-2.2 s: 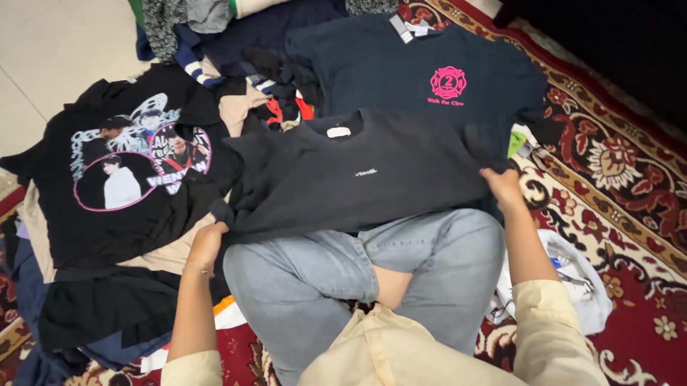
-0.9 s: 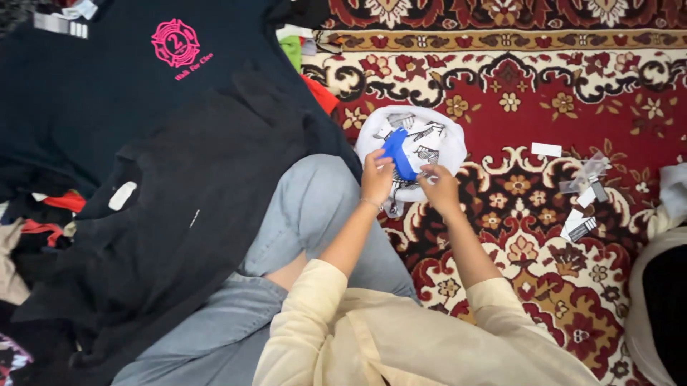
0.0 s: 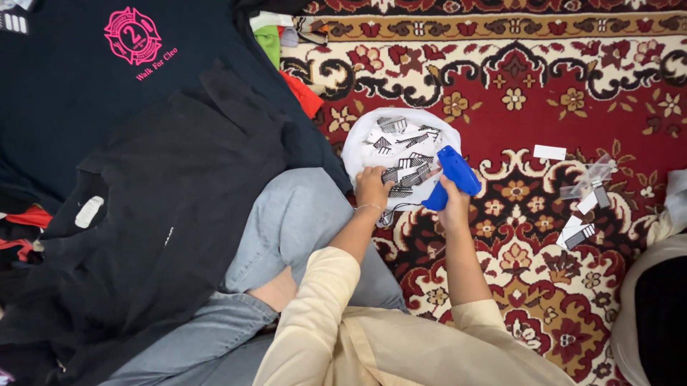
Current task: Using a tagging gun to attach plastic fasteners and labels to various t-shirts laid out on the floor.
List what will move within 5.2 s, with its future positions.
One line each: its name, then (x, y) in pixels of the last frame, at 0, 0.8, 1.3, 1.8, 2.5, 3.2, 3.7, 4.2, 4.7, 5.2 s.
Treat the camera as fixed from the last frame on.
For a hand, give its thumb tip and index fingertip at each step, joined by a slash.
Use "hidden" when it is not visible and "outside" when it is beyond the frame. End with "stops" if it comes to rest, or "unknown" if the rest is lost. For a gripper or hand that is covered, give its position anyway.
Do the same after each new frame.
black VESSEL t-shirt: (166, 236) (166, 236) (166, 236) (166, 236) (187, 236) (196, 236) (190, 245) (186, 242) (187, 236) (202, 232)
blue tagging gun: (453, 177) (421, 180) (414, 176) (366, 156) (178, 214) (190, 214) (188, 216) (187, 215) (187, 212) (189, 218)
black and white striped hang tag: hidden (385, 177) (388, 165) (319, 159) (152, 233) (162, 229) (162, 232) (160, 230) (159, 226) (161, 233)
left hand: (391, 183)/(385, 172) (380, 166)/(374, 153) (381, 166)/(387, 152) (307, 166)/(318, 147) (93, 226)/(86, 220) (100, 216)/(104, 215) (91, 223)/(86, 217) (91, 225)/(91, 220) (103, 222)/(84, 216) (122, 227)/(141, 221)
right hand: (440, 172)/(446, 163) (405, 181)/(415, 172) (399, 181)/(404, 173) (348, 168)/(343, 152) (156, 227)/(154, 224) (171, 222)/(168, 224) (170, 224)/(167, 226) (170, 222)/(168, 224) (170, 220)/(166, 222) (172, 226)/(168, 228)

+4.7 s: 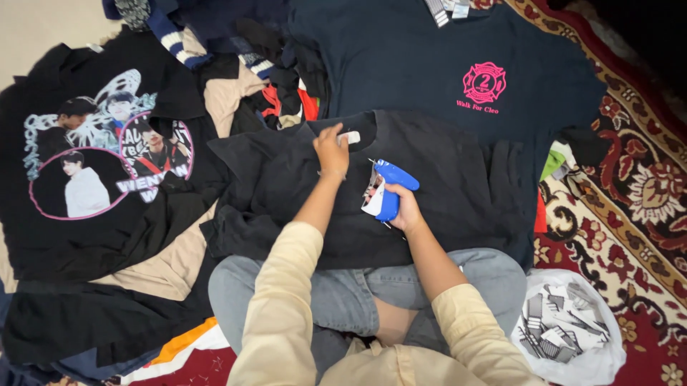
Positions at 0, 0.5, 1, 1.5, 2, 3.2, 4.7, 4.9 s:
blue tagging gun: (391, 186) (387, 191) (385, 189) (401, 165) (390, 201) (387, 214) stops
black and white striped hang tag: (374, 178) (370, 183) (368, 179) (376, 151) (368, 193) (367, 203) stops
left hand: (345, 138)/(343, 125) (338, 147)/(343, 153) (338, 135)/(340, 144) (351, 157)/(346, 157) (363, 176)/(355, 172) (363, 185)/(353, 179) (363, 191)/(356, 188) (362, 190)/(356, 187)
right hand: (387, 183)/(377, 179) (384, 188)/(375, 184) (380, 185)/(371, 181) (387, 164)/(383, 155) (373, 209)/(381, 192) (373, 221)/(376, 199) stops

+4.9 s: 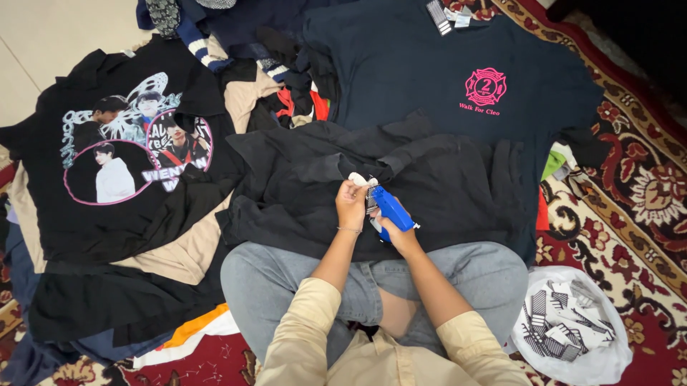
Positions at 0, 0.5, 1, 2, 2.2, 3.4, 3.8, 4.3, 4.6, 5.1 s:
left hand: (367, 187)/(361, 183) (368, 186)/(363, 183) (347, 191)/(338, 184) (365, 186)/(365, 169) (368, 187)/(362, 178) (368, 185)/(370, 181) (370, 191)/(373, 187) stops
right hand: (377, 217)/(379, 198) (378, 217)/(379, 198) (376, 212)/(380, 194) (376, 214)/(381, 192) (376, 215)/(381, 192) (376, 213)/(379, 191) (379, 214)/(382, 188) (379, 212)/(377, 206) (378, 210)/(375, 208) (379, 206)/(380, 214)

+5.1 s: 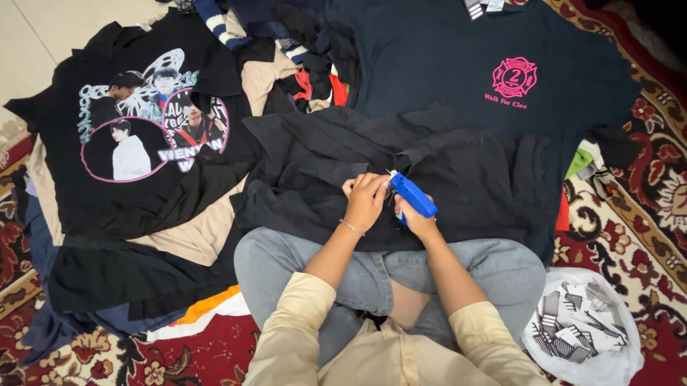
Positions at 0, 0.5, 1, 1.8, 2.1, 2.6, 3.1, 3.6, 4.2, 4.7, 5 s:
blue tagging gun: (411, 197) (411, 197) (410, 199) (418, 205) (425, 206) (454, 195) (556, 219) (545, 296) (544, 290) stops
black and white striped hang tag: (389, 190) (386, 189) (379, 192) (381, 196) (378, 196) (380, 198) (405, 196) stops
left hand: (387, 184)/(393, 177) (391, 188)/(391, 179) (385, 188)/(387, 181) (383, 182)/(383, 173) (374, 181)/(375, 173) (373, 181)/(374, 169) (454, 197)/(466, 184) (452, 198)/(471, 191) (349, 188)/(346, 163) (361, 203)/(346, 173) (352, 194)/(347, 179)
right hand: (397, 197)/(397, 206) (396, 197)/(397, 205) (388, 200)/(395, 196) (400, 203)/(395, 208) (411, 201)/(404, 205) (438, 195)/(436, 191) (537, 231)/(565, 224) (532, 304)/(565, 306) (441, 167)/(426, 128) (446, 208)/(458, 178) (450, 193)/(451, 174)

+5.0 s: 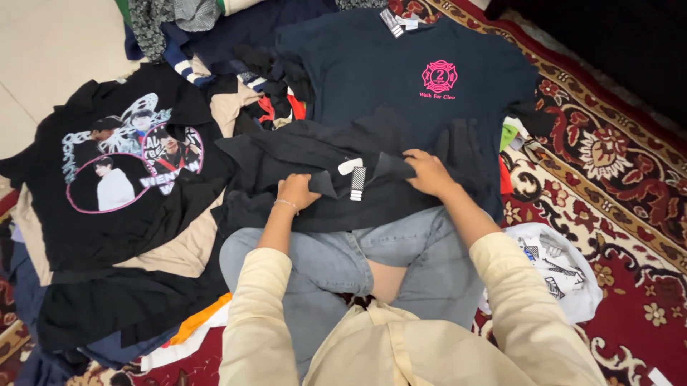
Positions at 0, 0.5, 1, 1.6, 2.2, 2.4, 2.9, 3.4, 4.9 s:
black VESSEL t-shirt: (352, 180) (373, 184) (455, 211) (426, 193) (409, 124) (403, 125) (414, 79) (400, 94) (396, 115)
black and white striped hang tag: (357, 183) (381, 191) (486, 176) (441, 136) (419, 42) (405, 49) outside (421, 19) (421, 19)
left hand: (318, 196)/(311, 183) (341, 181)/(338, 179) (401, 205)/(414, 206) (360, 124)/(359, 127) (348, 3)/outside (346, 32)/(336, 29) outside (315, 28)/(314, 24) (287, 3)/(283, 9)
right hand: (407, 181)/(405, 163) (436, 190)/(435, 184) (555, 190)/(544, 175) (502, 141)/(508, 129) (509, 33)/(518, 21) (486, 34)/(487, 28) outside (500, 42)/(493, 31) (547, 81)/(554, 81)

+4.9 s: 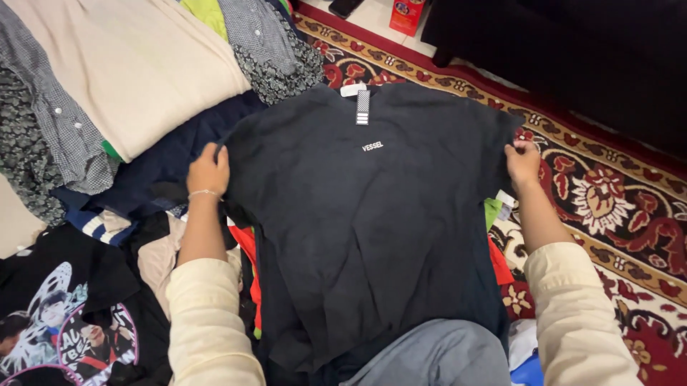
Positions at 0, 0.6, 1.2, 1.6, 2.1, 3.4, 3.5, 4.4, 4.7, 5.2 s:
black VESSEL t-shirt: (367, 214) (371, 207) (366, 205) (370, 230) (383, 224) (364, 230) (372, 232) (372, 232) (364, 218) (350, 221)
left hand: (224, 148)/(222, 152) (227, 184)/(211, 165) (303, 299)/(298, 303) (309, 307)/(321, 304) (305, 319)/(290, 307) (218, 220)/(199, 213) (251, 246)/(237, 236) (275, 229)/(272, 241) (234, 212)/(230, 218) (251, 248)/(229, 252)
right hand: (507, 145)/(513, 142) (507, 152)/(514, 126) (308, 350)/(306, 316) (341, 324)/(339, 311) (364, 300)/(360, 293) (310, 337)/(311, 319) (300, 358)/(291, 327) (474, 203)/(482, 209) (489, 186)/(493, 189) (480, 208)/(483, 220)

